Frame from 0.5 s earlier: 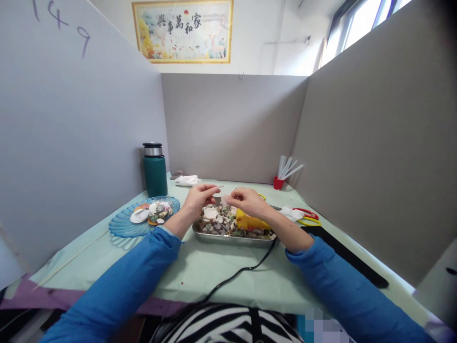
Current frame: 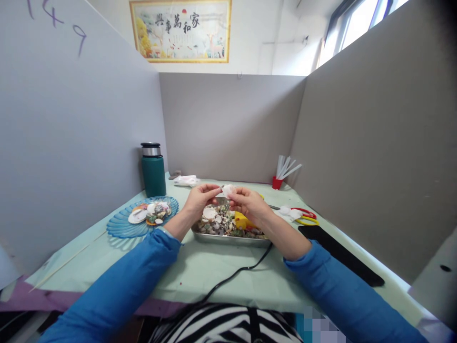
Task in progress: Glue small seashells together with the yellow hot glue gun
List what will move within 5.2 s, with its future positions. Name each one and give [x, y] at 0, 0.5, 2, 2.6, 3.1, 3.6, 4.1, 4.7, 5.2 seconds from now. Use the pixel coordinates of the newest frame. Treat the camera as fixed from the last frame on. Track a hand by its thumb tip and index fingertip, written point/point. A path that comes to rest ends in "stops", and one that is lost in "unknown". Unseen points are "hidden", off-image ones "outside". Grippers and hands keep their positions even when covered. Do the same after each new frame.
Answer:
round white seashell: [227, 191] [228, 191] [227, 193] [231, 188] [226, 193] [227, 202] stops
thin metal hair clip: [221, 189] [223, 190] [224, 190] hidden hidden [227, 196] stops
left hand: [223, 190]/[219, 189] [224, 192]/[220, 189] [224, 192]/[223, 189] [226, 197]/[225, 197] [223, 193]/[221, 192] [228, 196]/[225, 197] [227, 195]/[223, 195] [229, 196]/[225, 196] [229, 196]/[226, 197]

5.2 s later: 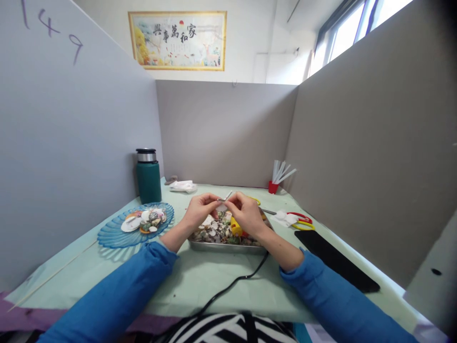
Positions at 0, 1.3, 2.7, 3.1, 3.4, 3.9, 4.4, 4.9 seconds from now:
round white seashell: [221, 207] [218, 205] [213, 208] [213, 208] [214, 207] [215, 215] [215, 215] [217, 212]
clear jar with black lid: hidden hidden hidden hidden hidden [299, 173] [296, 192] [294, 190]
left hand: [225, 202]/[222, 203] [220, 199]/[217, 201] [215, 202]/[214, 204] [215, 202]/[215, 204] [216, 203]/[215, 205] [218, 210]/[217, 212] [218, 211]/[217, 213] [219, 206]/[217, 207]
right hand: [226, 202]/[229, 206] [234, 193]/[236, 200] unknown

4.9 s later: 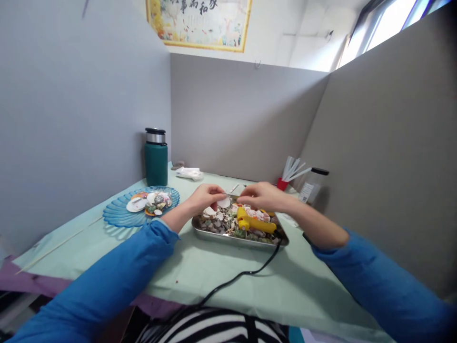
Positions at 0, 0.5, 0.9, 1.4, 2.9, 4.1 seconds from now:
yellow hot glue gun: [252, 222] [252, 222] [252, 222] [252, 222] [258, 192] [237, 165]
thin metal hair clip: [229, 195] [227, 193] [191, 187] hidden hidden hidden
left hand: [227, 196]/[225, 197] [226, 193]/[224, 194] [188, 189]/[191, 190] [155, 189]/[155, 188] [206, 199]/[207, 196] [213, 179]/[212, 178]
right hand: [241, 196]/[245, 200] [227, 199]/[231, 208] [227, 198]/[234, 208] [242, 198]/[246, 208] [253, 200]/[258, 205] [233, 178]/[239, 180]

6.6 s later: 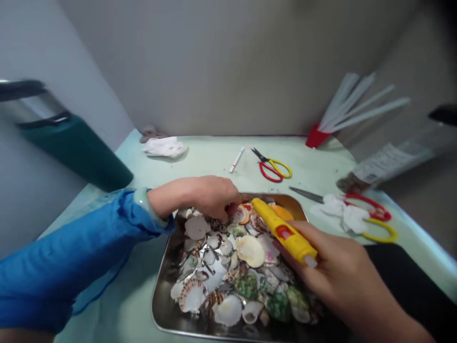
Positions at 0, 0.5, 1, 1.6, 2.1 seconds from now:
yellow hot glue gun: [284, 233] [323, 240] [306, 249] [277, 237] [273, 234]
left hand: [226, 222]/[232, 219] [213, 221]/[221, 214] [208, 220]/[216, 210] [217, 247]/[224, 245] outside
right hand: [290, 250]/[278, 231] [292, 250]/[284, 228] [276, 269]/[276, 273] [266, 262]/[272, 255] [262, 260]/[276, 258]

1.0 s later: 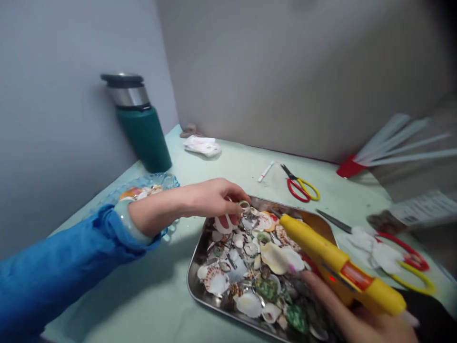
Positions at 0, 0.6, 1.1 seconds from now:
yellow hot glue gun: [339, 265] [309, 248] [305, 245]
left hand: [248, 216]/[251, 210] [247, 243]/[251, 244] [113, 66]/[76, 41]
right hand: [306, 276]/[303, 280] [296, 267]/[299, 264] [292, 264]/[301, 269]

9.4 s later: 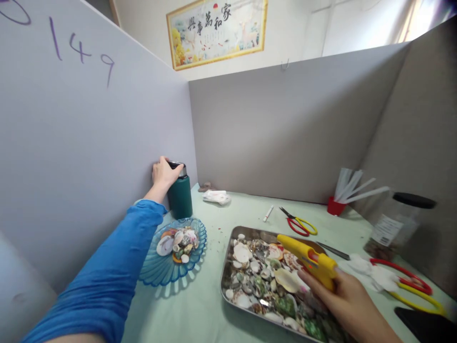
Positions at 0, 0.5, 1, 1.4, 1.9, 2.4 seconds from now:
yellow hot glue gun: [311, 258] [315, 249] [311, 252] stops
left hand: [182, 165]/[168, 161] [251, 215]/[246, 216] [262, 255]/[269, 254] [259, 252]/[263, 250] [266, 251]/[265, 250] [269, 247]/[266, 244]
right hand: [301, 272]/[311, 286] [306, 262]/[309, 269] [308, 269]/[309, 269] [309, 269]/[307, 263] [308, 272]/[305, 263] [308, 271]/[306, 268]

